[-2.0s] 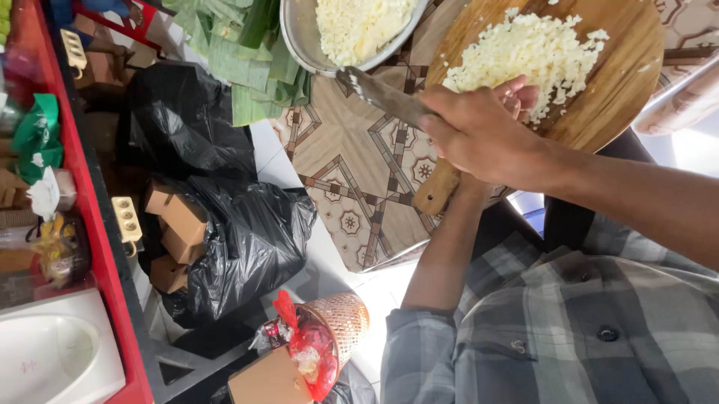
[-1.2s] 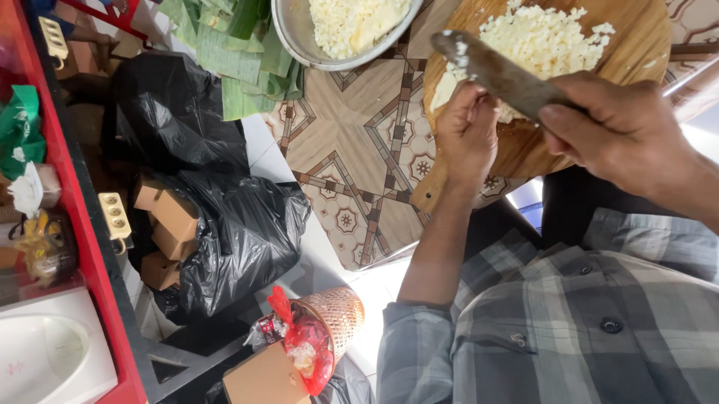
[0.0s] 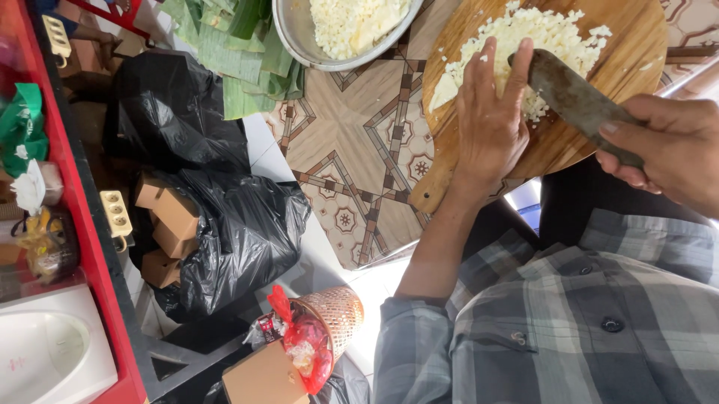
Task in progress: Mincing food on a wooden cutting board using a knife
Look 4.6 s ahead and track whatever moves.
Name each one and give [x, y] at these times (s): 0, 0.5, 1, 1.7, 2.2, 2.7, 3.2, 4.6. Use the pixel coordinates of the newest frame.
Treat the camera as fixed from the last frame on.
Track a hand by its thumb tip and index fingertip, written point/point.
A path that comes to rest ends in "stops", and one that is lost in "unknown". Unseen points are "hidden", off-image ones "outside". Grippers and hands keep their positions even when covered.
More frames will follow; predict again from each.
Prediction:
kitchen knife: [579, 101] [535, 109] [536, 108] [549, 109] [541, 96] [561, 80] [515, 164] [537, 130]
triangular white food slice: [444, 90] [444, 90] [444, 90] [444, 90] [444, 89] [445, 88] [445, 87] [487, 134]
left hand: [516, 98]/[522, 48] [445, 75]/[492, 50] [424, 74]/[486, 47] [492, 89]/[476, 49] [435, 76]/[491, 54] [416, 76]/[483, 54] [447, 100]/[433, 70] [491, 144]/[479, 129]
right hand: [605, 123]/[612, 156] [571, 139]/[575, 165] [576, 137]/[580, 156] [598, 131]/[611, 170] [582, 124]/[584, 150] [593, 111]/[596, 134] [566, 189]/[534, 149] [587, 170]/[562, 121]

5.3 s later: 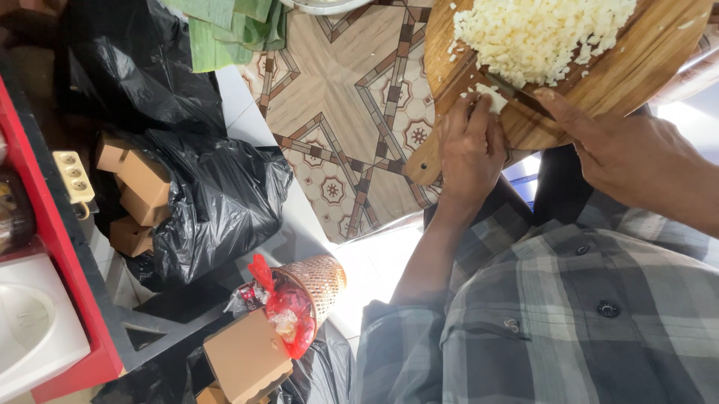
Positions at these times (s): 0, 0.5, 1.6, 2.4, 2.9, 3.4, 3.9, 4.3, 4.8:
kitchen knife: [522, 99] [514, 104] [509, 101] [505, 107] [504, 107] [507, 106] [508, 106] [509, 111] [506, 113]
left hand: [493, 118]/[489, 97] [493, 119]/[489, 92] [488, 115]/[488, 96] [477, 120]/[486, 104] [477, 122]/[488, 100] [473, 124]/[488, 101] [480, 115]/[488, 115] [484, 113]/[484, 120] [462, 112]/[478, 85]
right hand: [582, 151]/[548, 92] [573, 161]/[536, 100] [567, 158]/[529, 96] [563, 161]/[526, 101] [560, 161]/[524, 101] [558, 155]/[527, 95] [555, 153]/[529, 95] [553, 156]/[530, 99] [554, 160]/[523, 107]

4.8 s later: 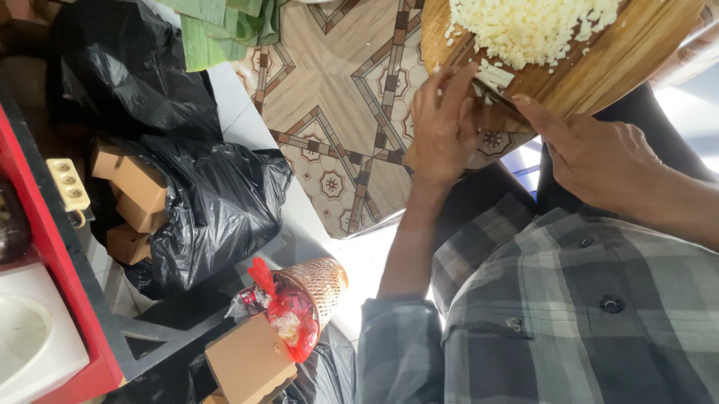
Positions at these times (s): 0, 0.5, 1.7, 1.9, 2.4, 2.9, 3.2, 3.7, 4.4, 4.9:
kitchen knife: [503, 101] [511, 105] [548, 105] [543, 108] [539, 98] [527, 94] stops
triangular white food slice: [493, 77] [494, 89] [496, 79] [494, 89] [496, 80] [493, 78] [489, 78] [486, 80] [488, 89] [484, 98]
left hand: [459, 102]/[474, 73] [470, 104]/[488, 72] [504, 87]/[489, 83] [497, 99]/[487, 73] [497, 86]/[494, 91] [496, 93]/[494, 88] [492, 94]/[494, 88] [493, 94]/[494, 86] [489, 95]/[486, 92] [474, 116]/[479, 93]
right hand: [554, 146]/[520, 94] [580, 140]/[533, 106] [601, 151]/[585, 106] [599, 158]/[578, 107] [590, 145]/[567, 89] [593, 144]/[553, 92] [590, 148]/[552, 94] [588, 140]/[546, 88] [579, 135]/[546, 85] [579, 137]/[549, 89]

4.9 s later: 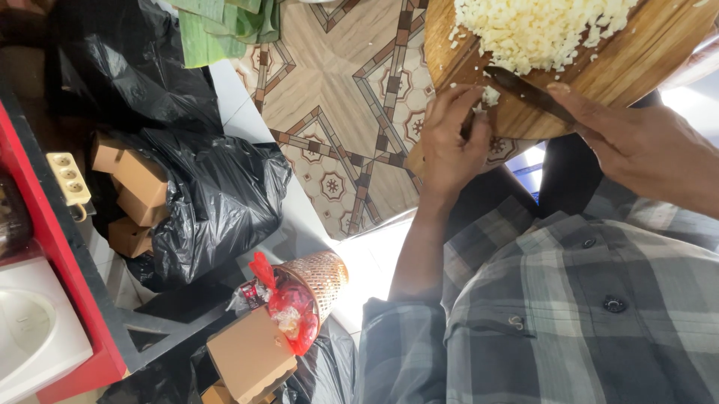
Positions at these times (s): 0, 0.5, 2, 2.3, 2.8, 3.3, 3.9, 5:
kitchen knife: [532, 95] [521, 100] [511, 110] [538, 93] [532, 96] [533, 93] [516, 82] [573, 75]
left hand: [478, 115]/[484, 92] [483, 111]/[485, 104] [475, 104]/[473, 98] [476, 105]/[476, 90] [520, 104]/[498, 109] [499, 101]/[493, 104] [452, 66]/[459, 36] [472, 92]/[523, 35]
right hand: [586, 138]/[556, 88] [582, 146]/[549, 94] [570, 154]/[539, 102] [590, 142]/[565, 88] [588, 141]/[562, 90] [588, 137]/[561, 88] [588, 133]/[538, 83] [625, 101]/[607, 52]

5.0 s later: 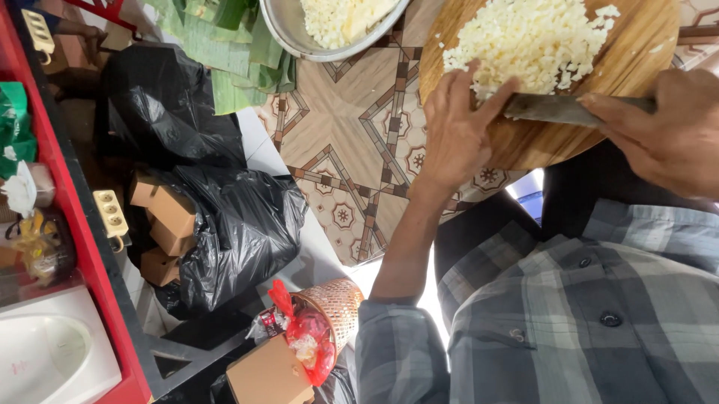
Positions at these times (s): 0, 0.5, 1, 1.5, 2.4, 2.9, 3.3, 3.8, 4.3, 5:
kitchen knife: [562, 109] [589, 96] [579, 98] [569, 100] [532, 70] [551, 91] [557, 98] [555, 106] [546, 111] [532, 120]
flat white food slice: hidden hidden hidden hidden hidden outside outside outside [335, 2] [467, 125]
left hand: [471, 126]/[512, 77] [494, 105]/[518, 82] [408, 36]/[426, 27] [389, 7]/outside outside outside [389, 3]/outside [389, 2]/outside [348, 8]/outside [464, 137]/[463, 103]
right hand: [613, 130]/[590, 88] [648, 120]/[637, 89] unknown

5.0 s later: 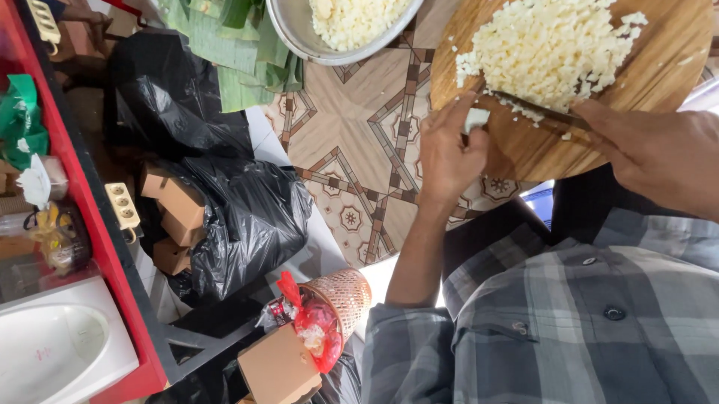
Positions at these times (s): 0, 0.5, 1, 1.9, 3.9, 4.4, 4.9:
kitchen knife: [545, 111] [551, 119] [554, 113] [546, 127] hidden hidden hidden
left hand: [473, 130]/[473, 94] [470, 125]/[473, 107] [484, 126]/[489, 118] [510, 149]/[509, 133] [531, 101]/[537, 80] [521, 121]/[509, 109] [518, 135]/[504, 126]
right hand: [602, 148]/[581, 98] [607, 149]/[587, 106] [610, 147]/[591, 100] [606, 163]/[569, 118] unknown

